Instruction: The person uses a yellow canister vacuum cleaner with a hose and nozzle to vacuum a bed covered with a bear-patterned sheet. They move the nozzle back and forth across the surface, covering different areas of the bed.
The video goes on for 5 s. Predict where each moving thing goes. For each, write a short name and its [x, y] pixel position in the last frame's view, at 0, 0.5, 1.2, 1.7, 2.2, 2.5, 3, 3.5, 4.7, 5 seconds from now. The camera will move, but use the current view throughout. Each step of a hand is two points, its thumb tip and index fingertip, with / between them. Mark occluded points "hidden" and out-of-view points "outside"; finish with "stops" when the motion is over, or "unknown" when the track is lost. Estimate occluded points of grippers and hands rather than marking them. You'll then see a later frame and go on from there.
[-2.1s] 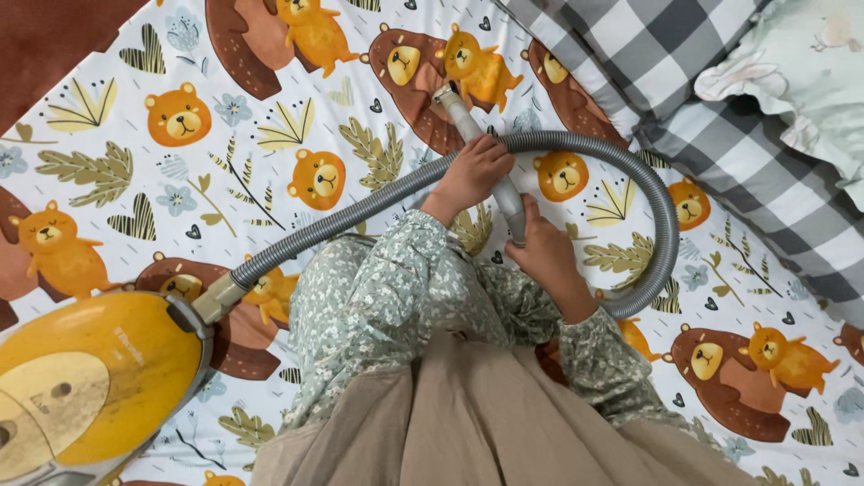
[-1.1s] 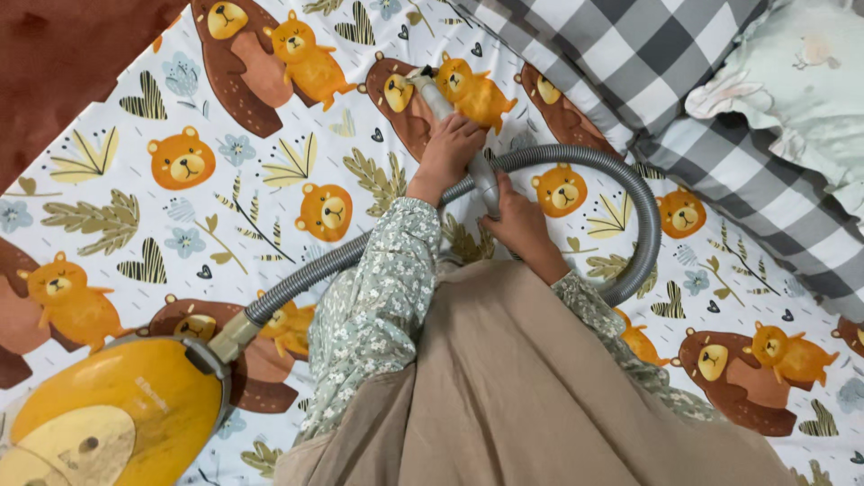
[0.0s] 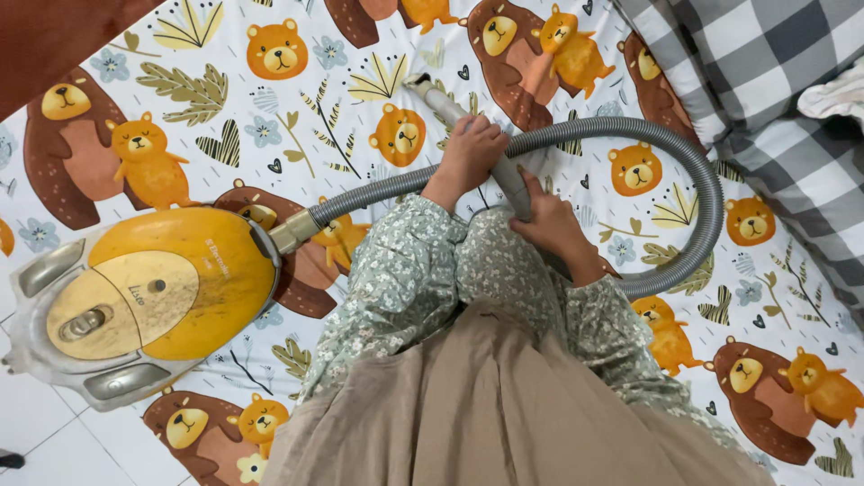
grey vacuum hose with nozzle wand: [499, 165] [445, 100] [499, 190] [461, 176] [368, 131] [392, 155] [467, 204] [434, 192] [351, 151] [335, 151]
left hand: [489, 157]/[503, 143] [434, 97]/[443, 81] [483, 186]/[496, 170] [448, 164]/[456, 155] [360, 123]/[360, 110] [383, 143]/[383, 132] [451, 199]/[458, 188] [420, 187]/[425, 176] [338, 145]/[336, 132] [323, 146]/[319, 134]
right hand: [513, 225]/[525, 169] [464, 156]/[473, 101] [522, 249]/[526, 192] [487, 232]/[490, 176] [402, 180]/[393, 126] [424, 203]/[416, 149] [502, 260]/[490, 202] [468, 242]/[462, 191] [395, 198]/[377, 143] [380, 198]/[364, 144]

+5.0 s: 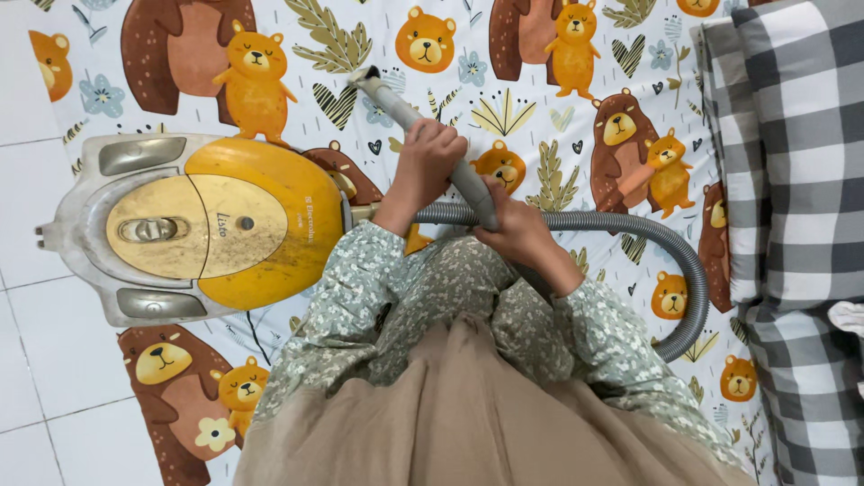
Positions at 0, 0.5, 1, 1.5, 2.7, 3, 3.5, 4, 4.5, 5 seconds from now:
grey vacuum hose with nozzle wand: [459, 171] [427, 141] [447, 183] [373, 102] [364, 117] [399, 175] [359, 120] [380, 172] [299, 131] [378, 157]
left hand: [450, 161]/[458, 151] [417, 134]/[426, 122] [433, 174]/[441, 165] [366, 92]/[374, 84] [353, 111]/[360, 97] [383, 172]/[395, 160] [347, 119]/[355, 105] [366, 164]/[377, 151] [288, 123]/[295, 109] [362, 145]/[369, 135]
right hand: [477, 232]/[486, 177] [451, 201]/[455, 145] [471, 248]/[477, 184] [397, 165]/[396, 107] [396, 180]/[395, 119] [431, 242]/[435, 178] [394, 184]/[389, 120] [413, 242]/[406, 170] [336, 183]/[326, 128] [410, 217]/[410, 156]

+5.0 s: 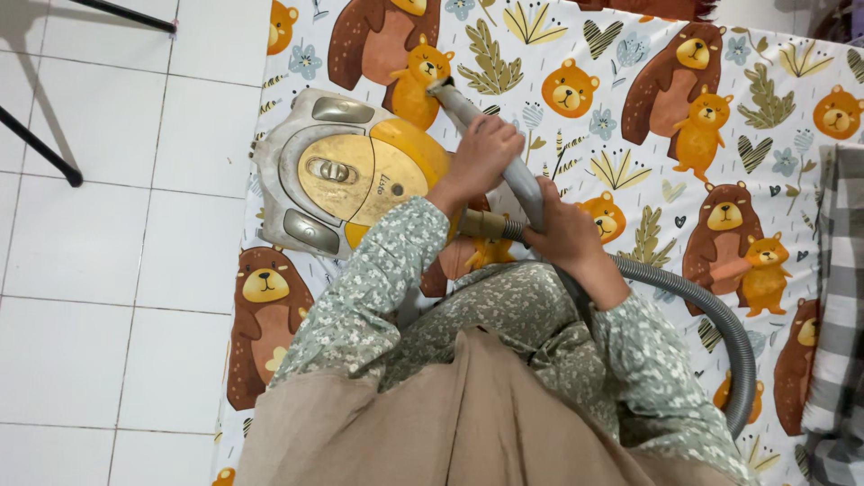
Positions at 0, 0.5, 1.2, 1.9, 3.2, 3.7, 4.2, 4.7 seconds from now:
grey vacuum hose with nozzle wand: [514, 171] [521, 165] [555, 198] [558, 168] [598, 203] [598, 151] [636, 242] [648, 275]
left hand: [504, 157]/[513, 151] [519, 153]/[525, 149] [552, 190]/[561, 183] [565, 159]/[564, 150] [604, 198]/[606, 189] [592, 143]/[603, 136] [616, 235]/[641, 227] [641, 275]/[650, 267]
right hand: [523, 230]/[543, 178] [527, 226]/[550, 175] [561, 263]/[587, 211] [556, 232]/[585, 178] [589, 267]/[624, 221] [593, 207]/[623, 167] [631, 307]/[666, 262] [639, 340]/[678, 295]

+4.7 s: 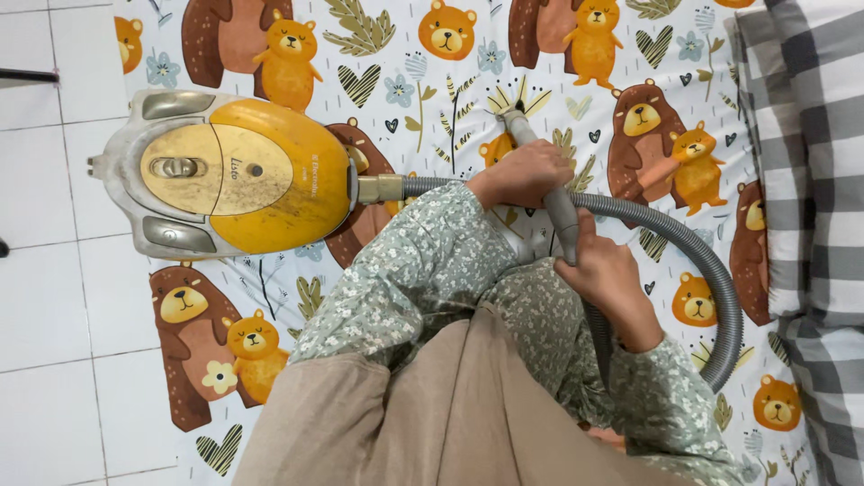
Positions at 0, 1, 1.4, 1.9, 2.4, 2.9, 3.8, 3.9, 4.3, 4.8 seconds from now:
grey vacuum hose with nozzle wand: [553, 196] [547, 112] [571, 172] [599, 214] [595, 158] [603, 127] [556, 202] [554, 186] [530, 113] [546, 171]
left hand: [548, 198]/[554, 187] [534, 111]/[550, 99] [567, 163]/[575, 157] [595, 208]/[601, 201] [585, 158]/[595, 148] [596, 127]/[600, 118] [541, 196]/[552, 187] [541, 177]/[549, 171] [516, 112]/[529, 100] [531, 160]/[545, 155]
right hand: [558, 264]/[587, 209] [555, 174]/[579, 118] [580, 238]/[605, 178] [607, 284]/[632, 226] [600, 222]/[630, 164] [609, 191]/[638, 132] [566, 263]/[582, 207] [563, 245]/[582, 189] [542, 170]/[558, 116] [553, 234]/[576, 181]

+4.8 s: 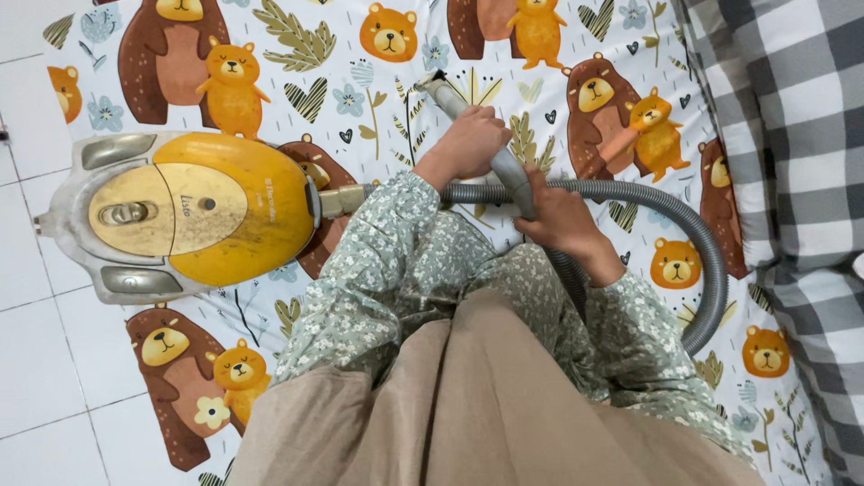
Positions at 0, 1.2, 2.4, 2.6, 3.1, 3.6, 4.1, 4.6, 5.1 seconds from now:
grey vacuum hose with nozzle wand: [502, 162] [470, 156] [538, 233] [530, 209] [521, 122] [567, 158] [621, 243] [641, 258] [629, 210]
left hand: [486, 153]/[499, 146] [457, 153]/[466, 145] [526, 222]/[535, 218] [517, 201]/[530, 195] [514, 116]/[522, 110] [554, 151]/[569, 142] [605, 233]/[619, 226] [622, 243]/[636, 241] [613, 201]/[627, 197]
right hand: [519, 223]/[533, 167] [483, 212]/[490, 164] [544, 296]/[569, 243] [537, 273]/[559, 224] [527, 184]/[549, 131] [578, 220]/[599, 164] [623, 304]/[652, 257] [638, 318]/[670, 274] [619, 267]/[658, 229]

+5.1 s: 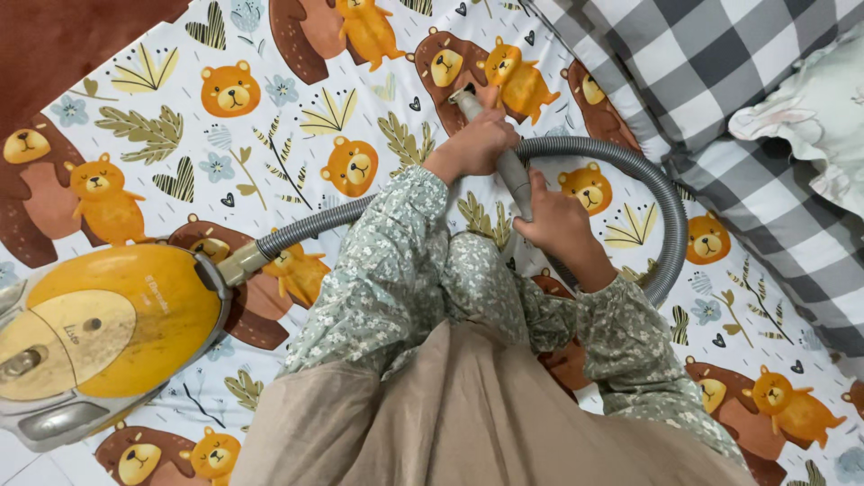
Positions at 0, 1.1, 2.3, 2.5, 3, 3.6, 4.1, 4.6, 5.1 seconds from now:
grey vacuum hose with nozzle wand: [508, 163] [503, 102] [541, 193] [541, 166] [551, 115] [544, 186] [550, 245] [559, 238] [589, 177]
left hand: [495, 160]/[505, 151] [493, 101]/[500, 94] [537, 181]/[547, 179] [539, 154]/[544, 155] [544, 106]/[553, 103] [537, 176]/[550, 173] [541, 230]/[557, 231] [558, 225]/[565, 228] [595, 160]/[604, 160]
right hand: [517, 220]/[537, 171] [507, 158]/[530, 102] [535, 248]/[567, 204] [535, 224]/[567, 178] [546, 168]/[574, 121] [539, 241]/[568, 197] [541, 302]/[577, 262] [538, 290]/[577, 258] [561, 224]/[600, 196]

